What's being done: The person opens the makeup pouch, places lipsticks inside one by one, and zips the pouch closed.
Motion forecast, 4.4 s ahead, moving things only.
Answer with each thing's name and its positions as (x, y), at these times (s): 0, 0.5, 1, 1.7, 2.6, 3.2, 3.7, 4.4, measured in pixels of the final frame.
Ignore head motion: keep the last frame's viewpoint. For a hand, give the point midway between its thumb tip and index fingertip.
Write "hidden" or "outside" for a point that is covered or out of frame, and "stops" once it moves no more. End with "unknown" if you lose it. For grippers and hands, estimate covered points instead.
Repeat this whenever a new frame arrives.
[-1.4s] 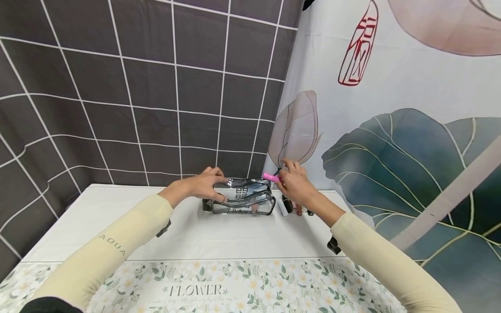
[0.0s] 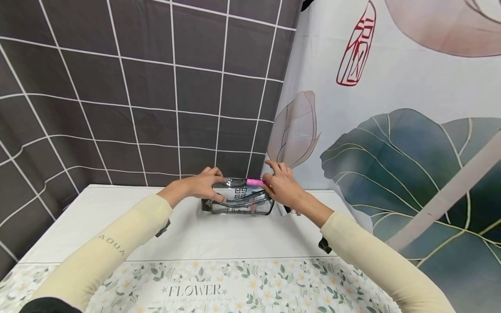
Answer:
pink lipstick tube: (255, 183) (252, 185) (252, 184) (251, 210) stops
right hand: (266, 186) (265, 188) (264, 188) (263, 188) (273, 184) (280, 185) (286, 187) (298, 193)

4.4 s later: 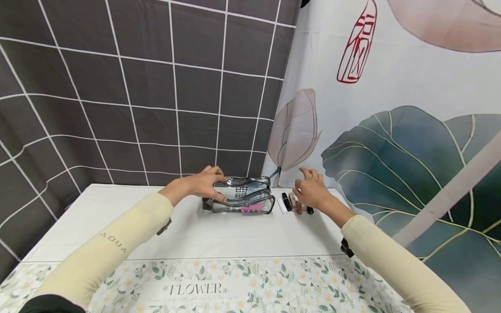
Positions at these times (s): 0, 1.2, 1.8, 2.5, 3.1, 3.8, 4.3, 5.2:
black lipstick tube: (309, 210) (309, 210) (308, 205) (307, 203) (308, 196) (296, 183) (286, 178) (276, 177)
right hand: (299, 192) (315, 208) (318, 211) (317, 213) (318, 206) (309, 194) (299, 186) (291, 181)

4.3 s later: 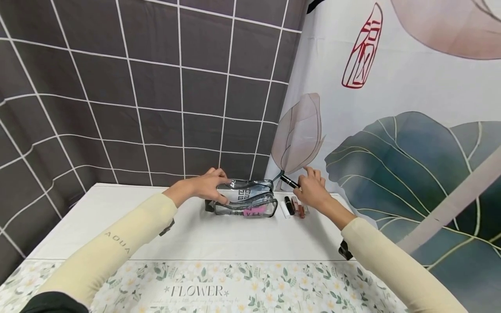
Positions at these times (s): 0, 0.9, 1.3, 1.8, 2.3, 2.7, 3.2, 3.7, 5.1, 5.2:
black lipstick tube: (290, 182) (280, 180) (274, 176) (265, 178) (258, 181) (253, 183) (246, 185) (245, 198) hidden hidden
right hand: (302, 190) (295, 185) (288, 180) (280, 182) (272, 184) (265, 186) (259, 188) (254, 192) (267, 184) (268, 185)

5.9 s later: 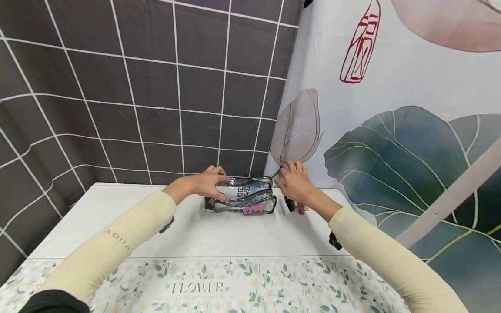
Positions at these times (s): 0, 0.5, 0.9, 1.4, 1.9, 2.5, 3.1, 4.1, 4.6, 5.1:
silver-capped lip gloss tube: hidden hidden hidden hidden (304, 200) (306, 203) (305, 200) (304, 192) (298, 187) (290, 179)
right hand: (281, 179) (292, 185) (301, 195) (305, 207) (312, 205) (315, 205) (313, 205) (314, 199) (309, 193) (301, 185)

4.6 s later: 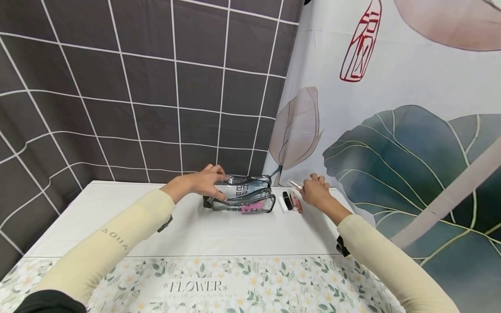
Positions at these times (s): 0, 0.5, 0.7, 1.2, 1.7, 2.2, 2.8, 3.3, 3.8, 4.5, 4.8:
silver-capped lip gloss tube: (297, 186) (288, 178) (287, 177) (283, 174) (280, 174) (275, 173) (266, 173) (260, 173) (251, 176) (244, 184) (240, 194)
right hand: (307, 191) (300, 184) (299, 183) (295, 179) (292, 178) (287, 175) (279, 176) (273, 176) (263, 178) (253, 185) (248, 187)

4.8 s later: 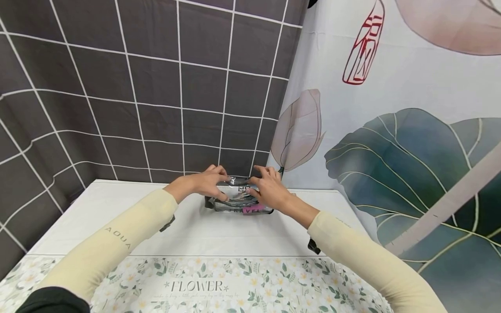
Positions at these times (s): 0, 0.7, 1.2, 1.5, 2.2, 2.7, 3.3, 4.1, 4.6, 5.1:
right hand: (250, 188) (253, 187) (258, 184) (262, 183) (273, 180) (282, 179) (292, 181) (296, 190) (300, 203) (304, 213)

